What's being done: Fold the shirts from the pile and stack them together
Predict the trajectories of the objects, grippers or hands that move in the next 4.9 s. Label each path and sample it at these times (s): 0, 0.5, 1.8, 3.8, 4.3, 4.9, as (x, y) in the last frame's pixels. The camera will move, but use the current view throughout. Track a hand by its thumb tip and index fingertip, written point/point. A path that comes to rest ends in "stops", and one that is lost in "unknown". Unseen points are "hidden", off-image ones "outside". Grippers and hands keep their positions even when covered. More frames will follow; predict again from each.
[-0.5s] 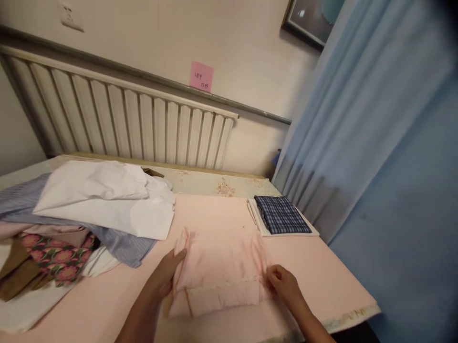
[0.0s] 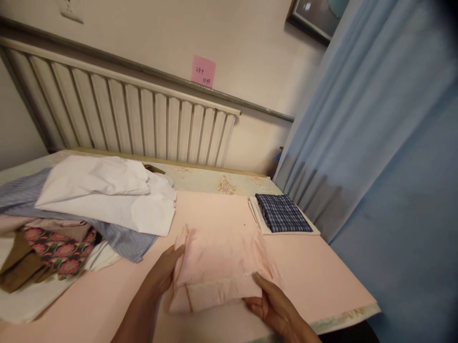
pink buttoned shirt: (220, 269) (214, 267) (220, 247) (221, 237) (220, 228) (225, 231)
left hand: (190, 244)/(195, 242) (182, 241)/(190, 241) (186, 273)/(185, 267) unknown
right hand: (252, 273)/(252, 278) (237, 250)/(234, 246) (266, 261)/(266, 264) (242, 202)/(243, 205) (236, 187)/(234, 184) (255, 219)/(251, 213)

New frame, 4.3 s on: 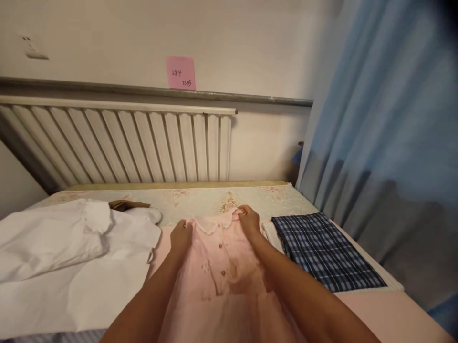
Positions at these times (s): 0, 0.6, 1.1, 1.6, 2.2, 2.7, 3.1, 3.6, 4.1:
pink buttoned shirt: (222, 286) (225, 303) (225, 312) (221, 318) outside outside outside outside outside
left hand: (190, 224)/(191, 228) (168, 294)/(166, 285) (167, 297)/(163, 296) (160, 305)/(163, 308) unknown
right hand: (241, 213)/(238, 208) (273, 274)/(267, 259) (281, 283)/(278, 278) (273, 280)/(271, 287) outside outside outside outside outside

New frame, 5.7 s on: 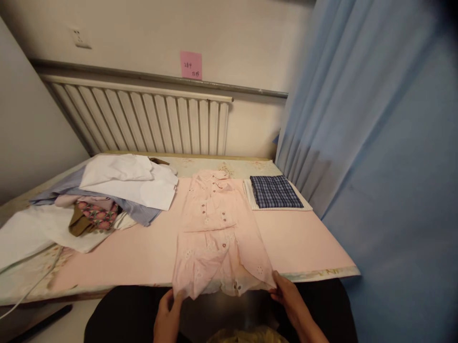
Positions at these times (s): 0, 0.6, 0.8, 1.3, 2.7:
right hand: (273, 270)/(269, 278) (272, 268)/(275, 279) (270, 272)/(273, 284) (270, 268)/(266, 263) (241, 265)/(233, 259)

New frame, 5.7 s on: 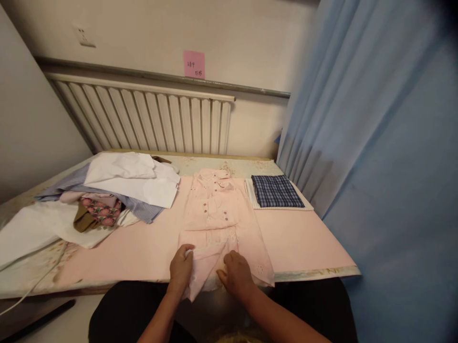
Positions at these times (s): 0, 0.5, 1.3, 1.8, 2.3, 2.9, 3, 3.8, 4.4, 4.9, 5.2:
left hand: (191, 253)/(193, 248) (190, 252)/(193, 248) (216, 267)/(219, 266) (220, 253)/(225, 243) unknown
right hand: (222, 270)/(225, 265) (226, 264)/(224, 266) (226, 279)/(223, 275) (231, 286)/(228, 284) (236, 276)/(238, 285) (242, 292)/(241, 295) (244, 293)/(242, 296) (241, 249)/(238, 236) stops

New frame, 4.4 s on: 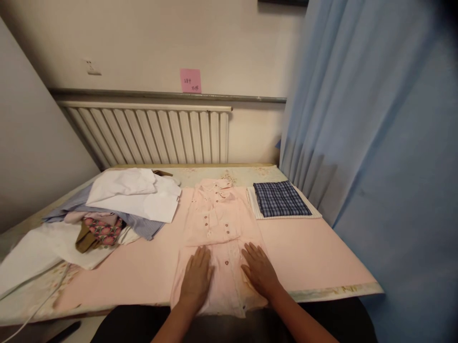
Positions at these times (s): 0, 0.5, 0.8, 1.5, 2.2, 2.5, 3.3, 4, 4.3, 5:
left hand: (211, 267)/(210, 252) (207, 272)/(207, 255) (207, 273)/(206, 257) (194, 266)/(189, 252) (194, 266)/(190, 252) (193, 266)/(190, 253) (199, 260)/(195, 248) (199, 265)/(195, 250) (186, 278)/(182, 265) (182, 303)/(182, 307)
right hand: (246, 266)/(241, 251) (246, 266)/(241, 252) (246, 266)/(241, 252) (246, 265)/(241, 253) (246, 264)/(241, 252) (245, 263)/(241, 252) (240, 255)/(236, 244) (251, 273)/(243, 259) (272, 268)/(269, 256) (267, 285)/(266, 292)

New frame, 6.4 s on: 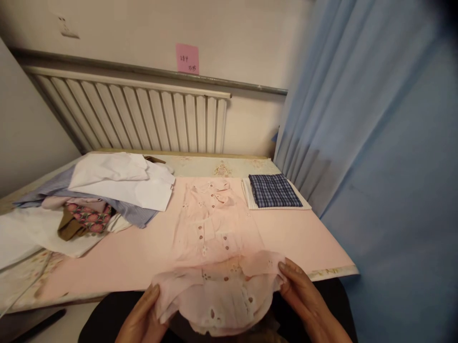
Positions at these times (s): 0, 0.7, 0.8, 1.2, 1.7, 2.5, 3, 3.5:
pink buttoned shirt: (218, 252) (213, 230) (214, 230) (211, 231) (211, 235) (211, 225) (214, 225) (216, 227)
left hand: (163, 283)/(168, 272) (199, 258)/(201, 245) (196, 265)/(205, 251) (184, 268)/(201, 252) (215, 263)/(219, 246) (218, 248)/(219, 237) (218, 248)/(219, 237) unknown
right hand: (278, 261)/(268, 259) (243, 252)/(236, 240) (246, 258)/(235, 246) (247, 258)/(235, 248) (235, 258)/(228, 245) (235, 193)/(231, 191) (234, 181)/(237, 182) (237, 190)/(234, 187)

